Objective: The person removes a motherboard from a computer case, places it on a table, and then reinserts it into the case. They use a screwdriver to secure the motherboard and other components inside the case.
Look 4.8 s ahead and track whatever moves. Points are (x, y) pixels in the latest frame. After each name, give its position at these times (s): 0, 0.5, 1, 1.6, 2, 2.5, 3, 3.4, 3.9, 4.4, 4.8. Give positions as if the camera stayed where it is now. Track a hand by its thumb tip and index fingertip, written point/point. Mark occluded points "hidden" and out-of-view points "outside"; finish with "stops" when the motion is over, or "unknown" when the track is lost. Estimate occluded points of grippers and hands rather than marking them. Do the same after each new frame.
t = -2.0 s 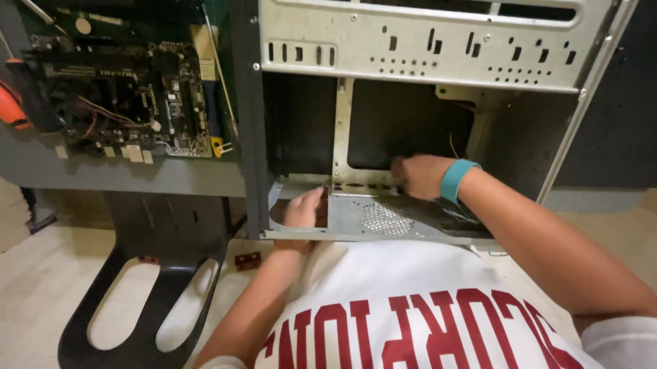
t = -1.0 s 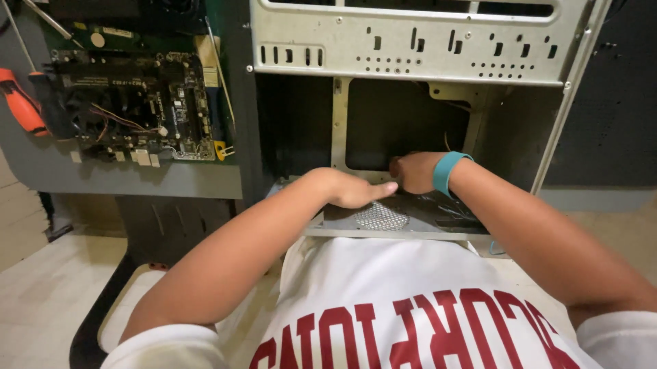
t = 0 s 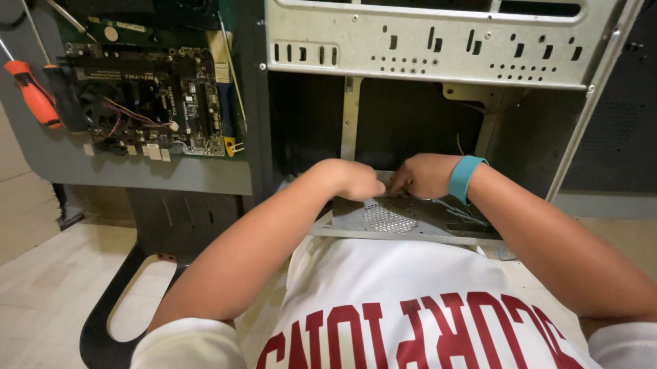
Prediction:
left hand: (373, 190)/(361, 194) (379, 188)/(363, 198) (373, 195)/(364, 200) (385, 197)/(369, 189) (384, 204)/(360, 203) (383, 212)/(363, 204) (386, 208)/(352, 202) (392, 182)/(361, 181) (143, 201)/(198, 186) (160, 191)/(172, 183) (157, 192)/(168, 181)
right hand: (404, 187)/(392, 194) (403, 193)/(390, 199) (371, 228)/(380, 226) (491, 301)/(456, 310) (369, 225)/(366, 219) (344, 228)/(350, 241) (343, 207)/(349, 186) (332, 228)/(326, 211) (286, 235)/(283, 228) (231, 159)/(227, 143) (236, 155)/(232, 152)

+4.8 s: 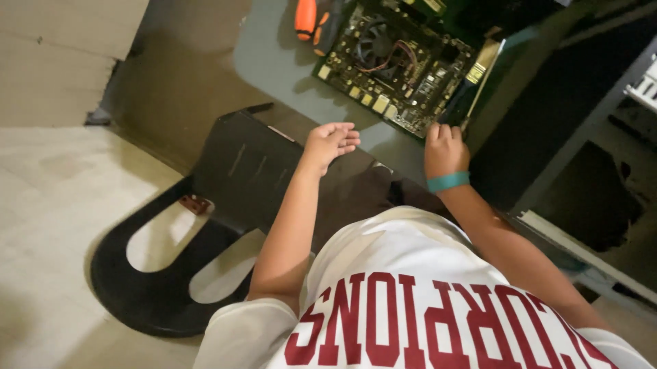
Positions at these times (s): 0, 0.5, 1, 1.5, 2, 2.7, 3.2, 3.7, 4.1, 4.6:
small metal clip: hidden (358, 124) (338, 119) (334, 97) (335, 96) (335, 98) (338, 92) hidden hidden hidden
left hand: (344, 130)/(352, 126) (354, 128)/(349, 119) (328, 115)/(329, 113) (328, 92)/(327, 90) (329, 90)/(327, 89) (329, 96)/(328, 97) (330, 91)/(333, 92) (326, 95)/(328, 92) (333, 94)/(334, 89) (332, 94)/(333, 88)
right hand: (437, 135)/(439, 131) (362, 128)/(364, 119) (352, 126)/(349, 117) (378, 114)/(375, 95) (378, 112)/(374, 97) (379, 111)/(379, 100) (347, 88)/(348, 91) (349, 82)/(357, 89) (343, 81)/(349, 87) (345, 93)/(347, 78)

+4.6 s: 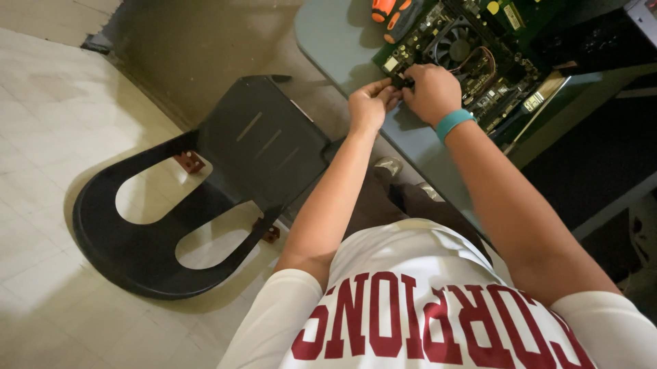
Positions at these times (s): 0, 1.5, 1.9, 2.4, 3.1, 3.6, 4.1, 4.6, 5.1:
motherboard with CPU fan: (464, 66) (464, 66) (464, 66) (464, 66) (468, 67) (473, 66) (473, 71) (464, 76) (591, 109)
left hand: (391, 87)/(392, 80) (385, 89)/(388, 85) (386, 94)/(385, 87) (390, 86)/(385, 82) (387, 77)/(379, 76) (399, 59)/(400, 64) (384, 52)/(426, 47) (382, 59)/(391, 60) (531, 86)/(535, 54)
right hand: (403, 88)/(408, 73) (438, 113)/(442, 105) (396, 102)/(401, 101) (426, 114)/(435, 99) (438, 115)/(438, 109) (447, 111)/(452, 99) (447, 112)/(450, 101) (500, 123)/(516, 100) outside

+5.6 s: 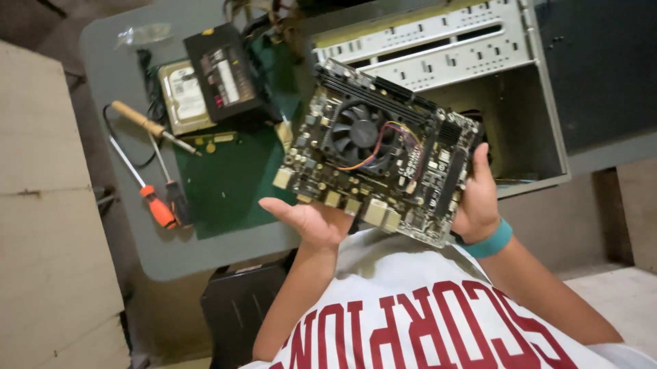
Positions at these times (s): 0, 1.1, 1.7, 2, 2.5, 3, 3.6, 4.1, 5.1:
motherboard with CPU fan: (380, 154) (475, 169) (436, 144) (426, 146) (414, 148) (422, 151) (417, 148) (414, 142) (382, 158)
left hand: (261, 208)/(309, 142) (374, 153)/(389, 154) (375, 141)/(376, 148) (365, 142)/(363, 151) (372, 137)/(362, 150) (379, 137)/(374, 157) (367, 131)/(357, 155) (346, 139)/(344, 146) (334, 159)/(332, 166)
right hand: (485, 140)/(423, 135) (558, 122)/(506, 135) (503, 102)/(498, 122) (477, 113)/(480, 128) (454, 126)/(462, 128) (470, 140)/(477, 138) (460, 102)/(468, 121) (485, 114)/(467, 93) (468, 137)/(473, 136)

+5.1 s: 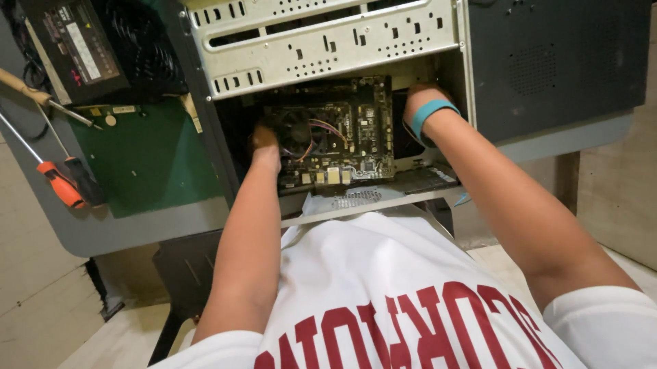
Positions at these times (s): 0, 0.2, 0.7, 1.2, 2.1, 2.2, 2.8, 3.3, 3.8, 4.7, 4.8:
motherboard with CPU fan: (328, 131) (329, 130) (333, 134) (352, 124) (366, 127) (368, 123) (365, 130) stops
left hand: (274, 132)/(274, 139) (273, 142)/(266, 146) (285, 130)/(278, 137) (295, 122)/(296, 127) (319, 135)/(308, 126) (319, 132)/(306, 122) (313, 141)/(311, 138) (317, 137)/(316, 146) (317, 140)/(320, 152) (321, 131)/(317, 150) (327, 135)/(321, 155)
right hand: (414, 117)/(420, 115) (407, 140)/(408, 132) (418, 139)/(420, 137) (431, 127)/(426, 125) (440, 141)/(437, 139) (441, 139)/(437, 137) (433, 133)/(434, 136) (396, 97)/(406, 92) (357, 108)/(395, 100) (366, 112)/(400, 113) (369, 113)/(400, 113)

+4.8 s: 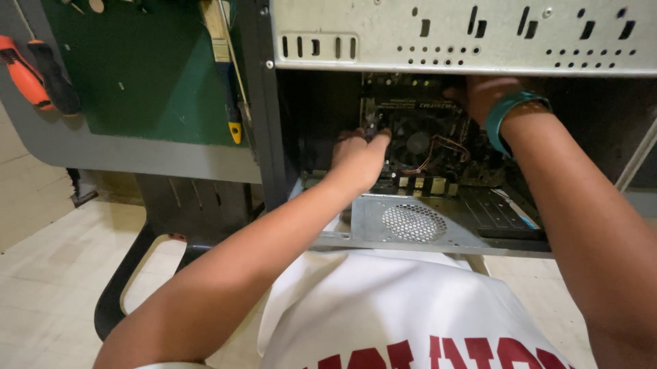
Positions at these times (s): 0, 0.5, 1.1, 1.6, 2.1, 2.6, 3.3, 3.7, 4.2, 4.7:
left hand: (394, 132)/(369, 143) (391, 175)/(369, 168) (374, 250)/(378, 225) (402, 225)/(394, 182) (422, 78)/(416, 38) (432, 89)/(441, 57) (429, 90)/(431, 63) (442, 94)/(443, 68) (429, 80)/(437, 55) (452, 97)/(434, 82)
right hand: (446, 108)/(482, 118) (453, 107)/(478, 113) (464, 109)/(474, 110) (472, 116)/(476, 118) outside (400, 210)/(401, 193) (381, 186)/(391, 174) (391, 203)/(401, 183) (400, 200)/(421, 176) (471, 234)/(483, 216)

